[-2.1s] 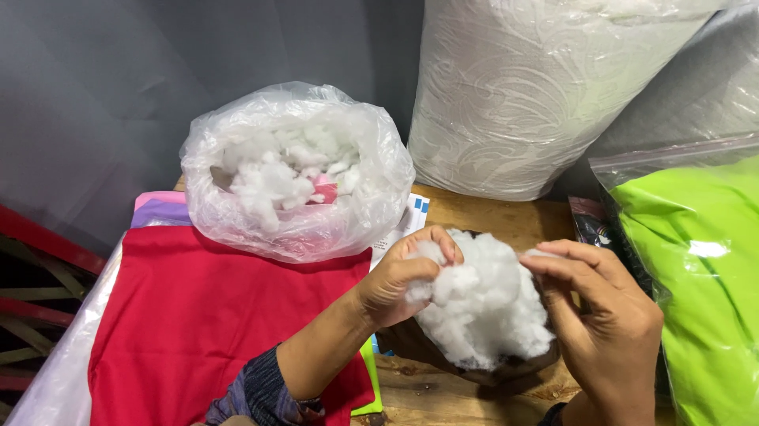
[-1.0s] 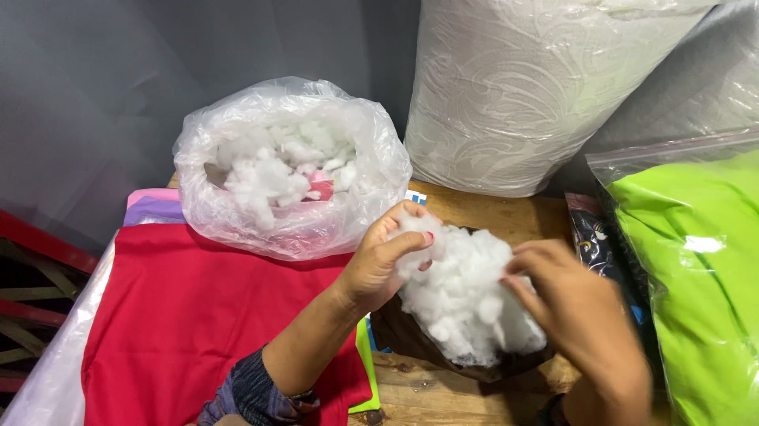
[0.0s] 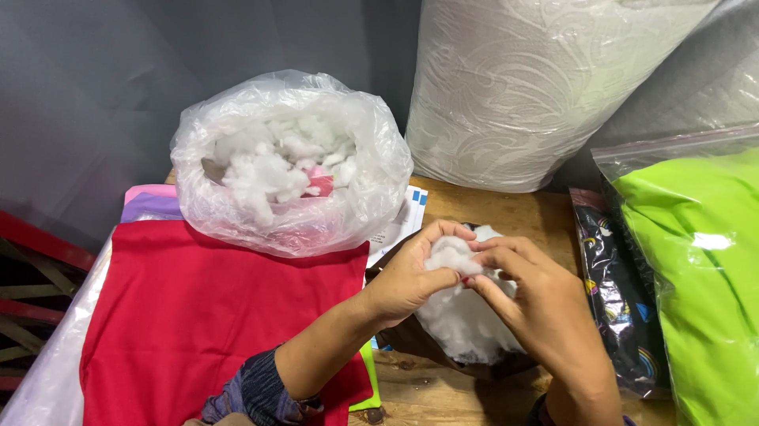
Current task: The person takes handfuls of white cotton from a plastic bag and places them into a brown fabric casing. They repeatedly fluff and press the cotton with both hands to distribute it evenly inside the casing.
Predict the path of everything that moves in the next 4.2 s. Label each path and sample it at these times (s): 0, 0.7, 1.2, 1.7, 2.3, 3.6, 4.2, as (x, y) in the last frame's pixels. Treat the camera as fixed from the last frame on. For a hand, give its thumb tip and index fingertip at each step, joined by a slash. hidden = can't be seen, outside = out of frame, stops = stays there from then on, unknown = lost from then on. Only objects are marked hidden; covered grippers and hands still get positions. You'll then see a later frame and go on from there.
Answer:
left hand: (465, 276)/(469, 241) (440, 264)/(453, 226) (458, 267)/(472, 245) (467, 284)/(473, 235) (444, 281)/(469, 223) (437, 273)/(464, 234) (439, 293)/(447, 277)
right hand: (472, 281)/(476, 269) (451, 281)/(448, 245) (466, 286)/(463, 239) (483, 282)/(482, 253) (563, 260)/(574, 250) (485, 314)/(483, 255) (474, 338)/(469, 290)

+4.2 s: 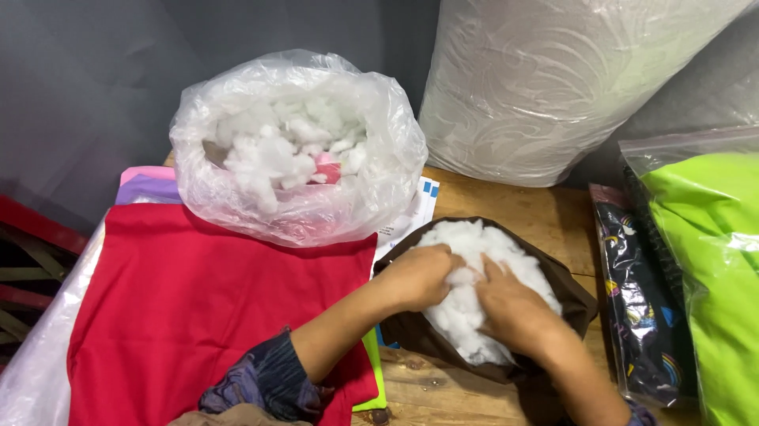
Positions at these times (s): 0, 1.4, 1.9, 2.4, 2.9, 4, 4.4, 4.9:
large mound of white cotton: (477, 288) (496, 286) (501, 288) (496, 288) (488, 285) (495, 287) stops
left hand: (449, 286)/(458, 270) (469, 276)/(507, 231) (454, 266)/(488, 200) (456, 272)/(478, 216) (477, 284)/(500, 234) (513, 298)/(521, 277) (503, 292)/(494, 282) (515, 293)/(513, 273)
right hand: (484, 335)/(480, 284) (528, 277)/(532, 252) (597, 262)/(618, 225) (573, 263)/(569, 226) (507, 280)/(506, 270) (534, 258)/(532, 265) (579, 255)/(563, 254) (520, 266)/(528, 269)

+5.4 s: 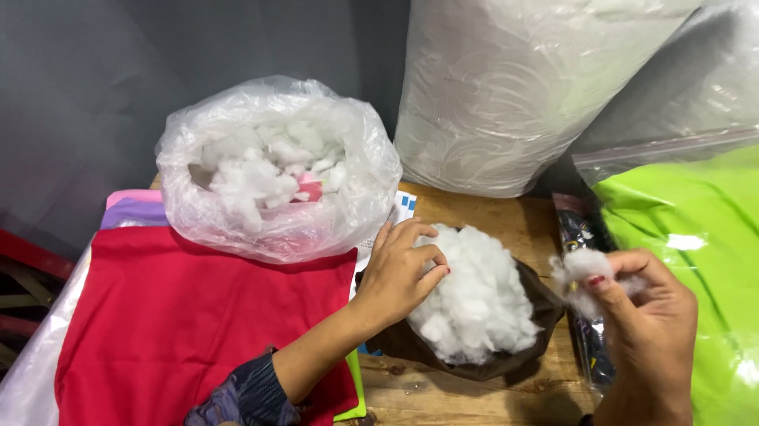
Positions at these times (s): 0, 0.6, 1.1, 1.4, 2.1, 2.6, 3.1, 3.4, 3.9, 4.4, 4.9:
brown fabric casing: (460, 308) (460, 308) (460, 308) (460, 308) (463, 306) (462, 301) (469, 307) (458, 305) (463, 305) (456, 303) (474, 298)
large mound of white cotton: (471, 292) (455, 298) (457, 296) (459, 305) (458, 299) (461, 290) (464, 301) (467, 300) (456, 300) (458, 300) (470, 292)
left hand: (445, 269)/(441, 270) (435, 311)/(438, 276) (451, 304)/(452, 273) (429, 280)/(440, 260) (384, 266)/(382, 260) (378, 243)/(379, 244) (528, 309)/(525, 254) (502, 319)/(508, 278) (485, 312)/(484, 283) (498, 333)/(492, 286) (448, 298)/(446, 278)
right hand: (592, 278)/(599, 273) (455, 314)/(448, 273) (457, 305)/(456, 270) (475, 309)/(474, 251) (431, 311)/(433, 272) (432, 315)/(444, 290) (476, 339)/(485, 276) (539, 319)/(531, 296) (609, 295)/(600, 296) (523, 258)/(522, 254) (574, 249)/(573, 245)

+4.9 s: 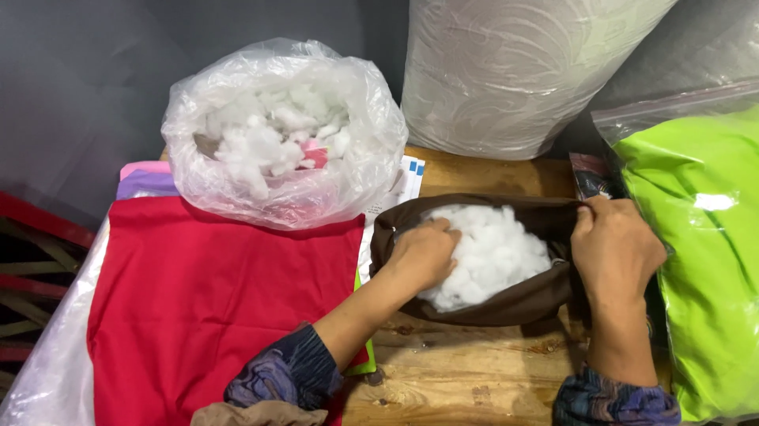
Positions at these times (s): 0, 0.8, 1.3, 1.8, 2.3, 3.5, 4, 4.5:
brown fabric casing: (480, 260) (474, 263) (474, 263) (474, 263) (472, 266) (464, 261) stops
large mound of white cotton: (477, 254) (465, 253) (466, 253) (465, 258) (468, 263) (460, 266) (455, 249) (466, 259)
left hand: (454, 261)/(453, 241) (444, 269)/(451, 237) (474, 203)/(475, 173) (491, 252)/(468, 215) (426, 209)/(425, 205) (467, 255)/(465, 226) (454, 286)/(453, 238) (453, 273)/(452, 201)
right hand: (587, 208)/(586, 205) (482, 279)/(484, 245) (480, 244)/(483, 201) (457, 269)/(457, 227) (442, 270)/(448, 253) (470, 252)/(474, 221) (460, 279)/(466, 236) (469, 276)/(477, 222)

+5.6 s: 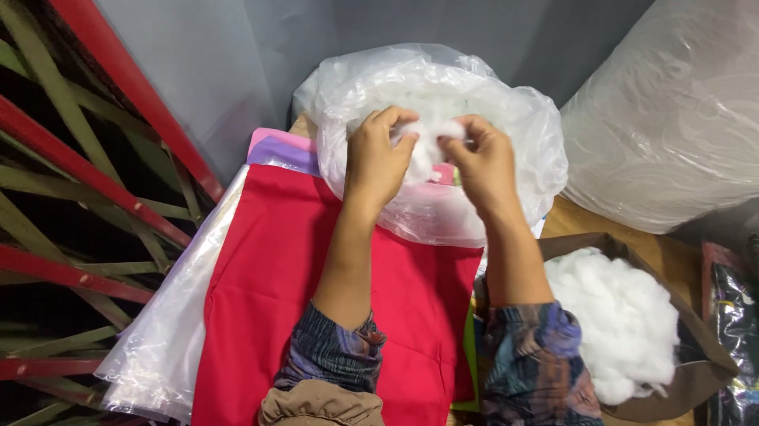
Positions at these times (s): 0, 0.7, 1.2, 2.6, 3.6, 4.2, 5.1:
large mound of white cotton: (607, 319) (607, 319) (607, 319) (607, 319) (607, 319) (583, 323) (586, 315)
handful of white cotton: (427, 142) (643, 319) (667, 312) (695, 320) (671, 317) hidden hidden
left hand: (415, 135)/(417, 118) (657, 327)/(670, 295) (637, 298)/(641, 291) (690, 305)/(667, 318) (654, 313)/(639, 306) (564, 314)/(564, 313) (550, 308)/(552, 310)
right hand: (444, 142)/(444, 131) (676, 330)/(673, 297) (708, 330)/(700, 307) (727, 341)/(723, 303) (684, 352)/(687, 346) (610, 352)/(605, 332) (606, 332)/(608, 298)

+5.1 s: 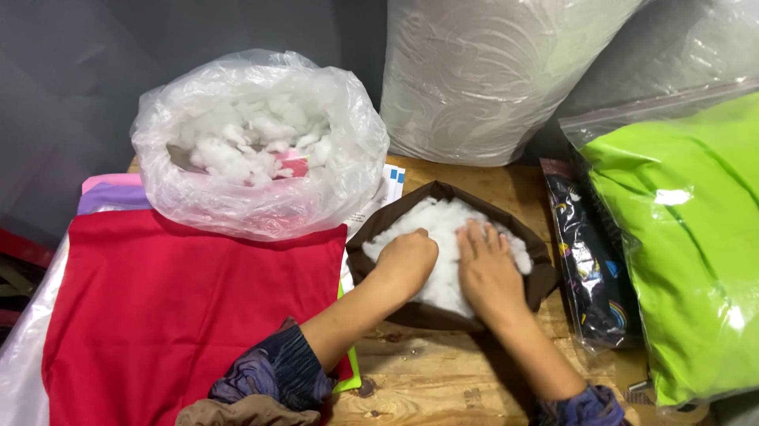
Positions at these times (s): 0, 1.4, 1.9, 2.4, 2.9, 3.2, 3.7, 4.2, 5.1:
left hand: (416, 257)/(421, 258) (432, 225)/(434, 216) (447, 233)/(452, 213) (428, 219)/(443, 177) (455, 234)/(453, 163) (465, 227)/(452, 159) (437, 209)/(448, 214) (424, 218)/(447, 178) (448, 227)/(445, 223)
right hand: (466, 261)/(461, 231) (454, 243)/(458, 217) (468, 223)/(464, 199) (499, 222)/(493, 200) (477, 235)/(466, 201) (470, 235)/(456, 219) (505, 210)/(501, 203) (490, 226)/(481, 195) (499, 229)/(492, 220)

